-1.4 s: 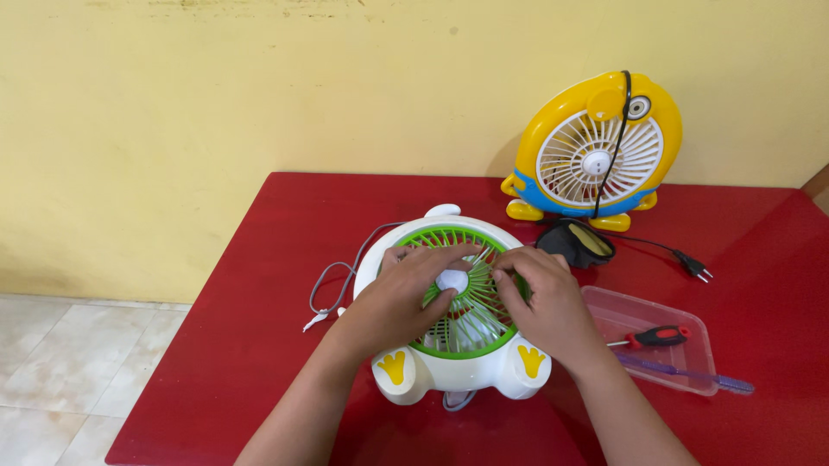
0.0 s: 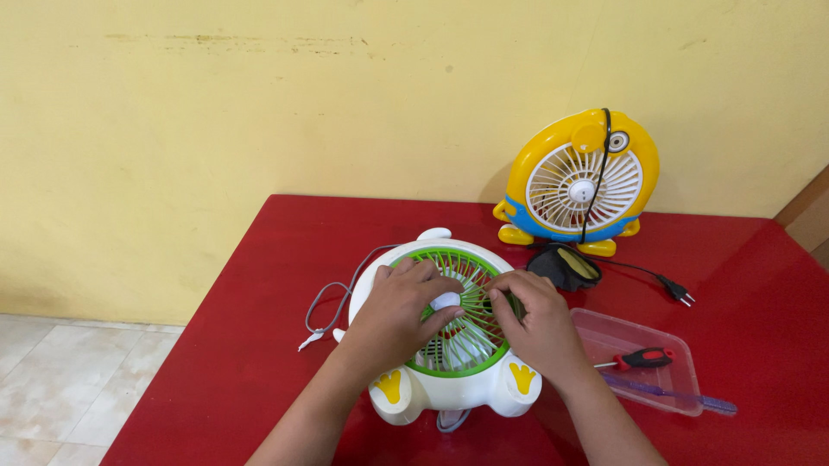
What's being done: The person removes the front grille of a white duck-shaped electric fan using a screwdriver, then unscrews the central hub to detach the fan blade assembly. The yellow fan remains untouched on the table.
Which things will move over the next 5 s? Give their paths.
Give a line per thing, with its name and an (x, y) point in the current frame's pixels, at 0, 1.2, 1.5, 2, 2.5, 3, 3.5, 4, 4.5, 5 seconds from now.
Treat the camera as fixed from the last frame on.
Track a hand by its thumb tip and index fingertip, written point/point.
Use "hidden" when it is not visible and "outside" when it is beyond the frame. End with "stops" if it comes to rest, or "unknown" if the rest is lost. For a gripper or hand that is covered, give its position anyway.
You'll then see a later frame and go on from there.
left hand: (459, 318)/(458, 296) (450, 318)/(458, 285) (447, 322)/(456, 288) (443, 319)/(475, 275) (444, 317)/(470, 269) (451, 316)/(458, 264) (458, 318)/(441, 280) (450, 315)/(461, 269) (454, 315)/(462, 272) (461, 317)/(456, 282)

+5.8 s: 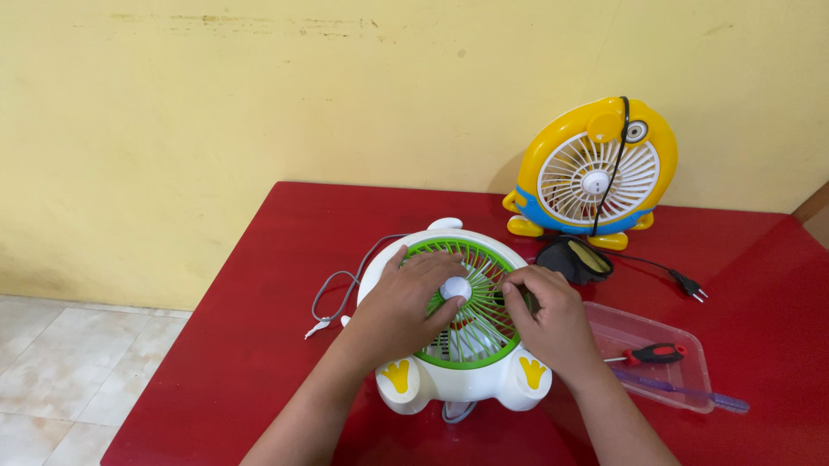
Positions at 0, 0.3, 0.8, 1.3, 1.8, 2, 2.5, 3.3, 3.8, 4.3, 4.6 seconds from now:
left hand: (461, 304)/(462, 272) (457, 302)/(460, 276) (462, 302)/(447, 275) (458, 307)/(481, 273) (456, 310)/(484, 272) (457, 310)/(481, 269) (463, 313)/(474, 272) (470, 314)/(464, 280) (470, 314)/(465, 280) (467, 313)/(473, 277) (459, 308)/(466, 276)

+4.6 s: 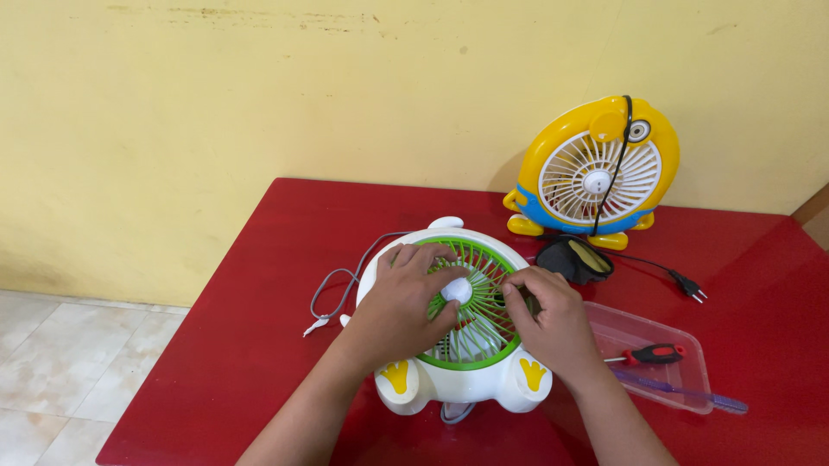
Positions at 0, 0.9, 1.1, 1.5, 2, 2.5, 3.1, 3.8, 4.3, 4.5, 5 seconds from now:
left hand: (457, 306)/(465, 274) (464, 306)/(451, 278) (466, 306)/(446, 279) (459, 310)/(479, 267) (454, 312)/(479, 285) (459, 312)/(476, 280) (471, 313)/(471, 275) (469, 313)/(467, 280) (466, 309)/(471, 276) (464, 311)/(477, 279) (468, 312)/(475, 265)

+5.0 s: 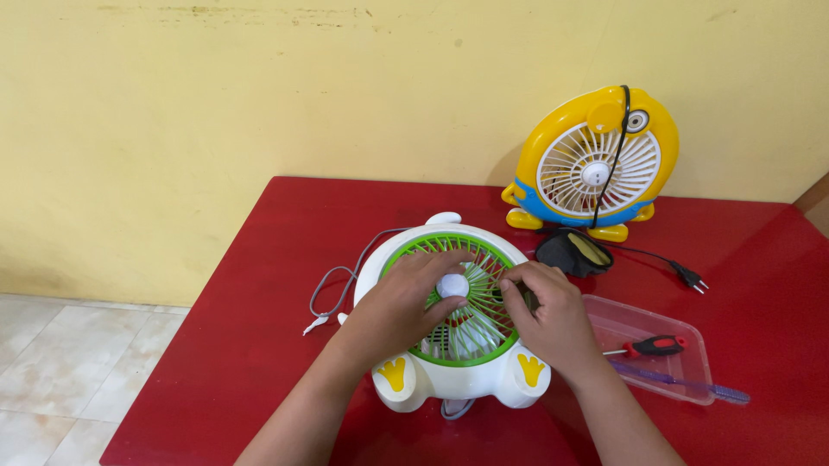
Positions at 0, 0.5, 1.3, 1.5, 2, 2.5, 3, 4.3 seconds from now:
left hand: (465, 307)/(471, 260) (465, 306)/(465, 263) (460, 297)/(456, 274) (457, 305)/(477, 265) (459, 303)/(466, 274) (463, 303)/(461, 273) (462, 308)/(465, 242) (466, 313)/(472, 253)
right hand: (504, 285)/(507, 282) (504, 286)/(507, 281) (502, 287)/(505, 282) (503, 288)/(505, 282) (503, 286)/(505, 283) (502, 286)/(507, 283) (503, 286)/(506, 282) (477, 325)/(459, 294)

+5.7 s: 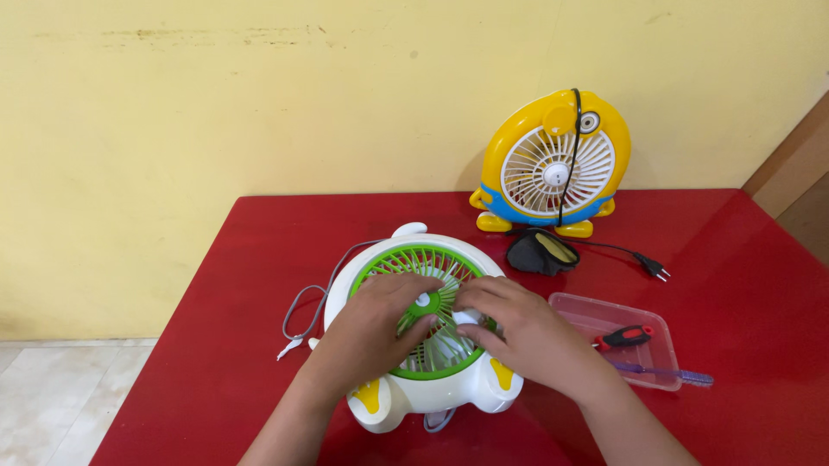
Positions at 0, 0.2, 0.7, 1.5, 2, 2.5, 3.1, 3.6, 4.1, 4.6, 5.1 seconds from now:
white round hub cap: (466, 316) (477, 317) (528, 306) (568, 322) hidden hidden hidden hidden hidden hidden hidden
left hand: (435, 322)/(440, 287) (437, 334)/(437, 294) (414, 340)/(411, 283) (414, 327)/(407, 278) (405, 317)/(402, 272) (405, 314)/(394, 272) (419, 345)/(419, 290) (419, 345)/(427, 291) (407, 334)/(431, 296) stops
right hand: (461, 333)/(456, 304) (473, 334)/(465, 311) (530, 324)/(523, 296) (569, 329)/(566, 314) (499, 336)/(494, 312) (487, 349)/(482, 323) (457, 341)/(440, 304) (478, 344)/(442, 310) (458, 363)/(437, 322) (451, 362)/(437, 324) (452, 354)/(442, 315)

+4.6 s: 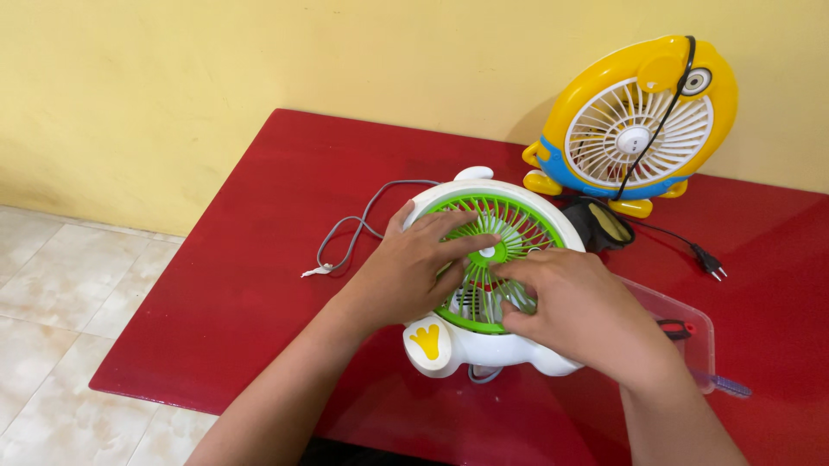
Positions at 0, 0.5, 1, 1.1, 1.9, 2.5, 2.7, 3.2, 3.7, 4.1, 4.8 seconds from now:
red and black screwdriver: (666, 329) (666, 329) (666, 329) (666, 329) (634, 308) (631, 236) (529, 259) (539, 258) (584, 230) (569, 239) (536, 249)
left hand: (463, 267)/(492, 242) (462, 271)/(489, 245) (457, 262)/(463, 220) (456, 267)/(462, 225) (453, 281)/(447, 237) (456, 289)/(450, 236) (458, 288)/(450, 232) (455, 288)/(450, 235) (456, 288)/(450, 237) (457, 286)/(446, 231) (445, 255)/(444, 221)
right hand: (505, 313)/(494, 273) (507, 306)/(501, 265) (636, 316)/(624, 298) (631, 340)/(623, 319) (614, 319)/(620, 290) (740, 279)/(759, 283) (611, 282)/(632, 290) (604, 275)/(603, 261) (626, 266)/(624, 259) (618, 272)/(615, 264) (592, 275)/(589, 266)

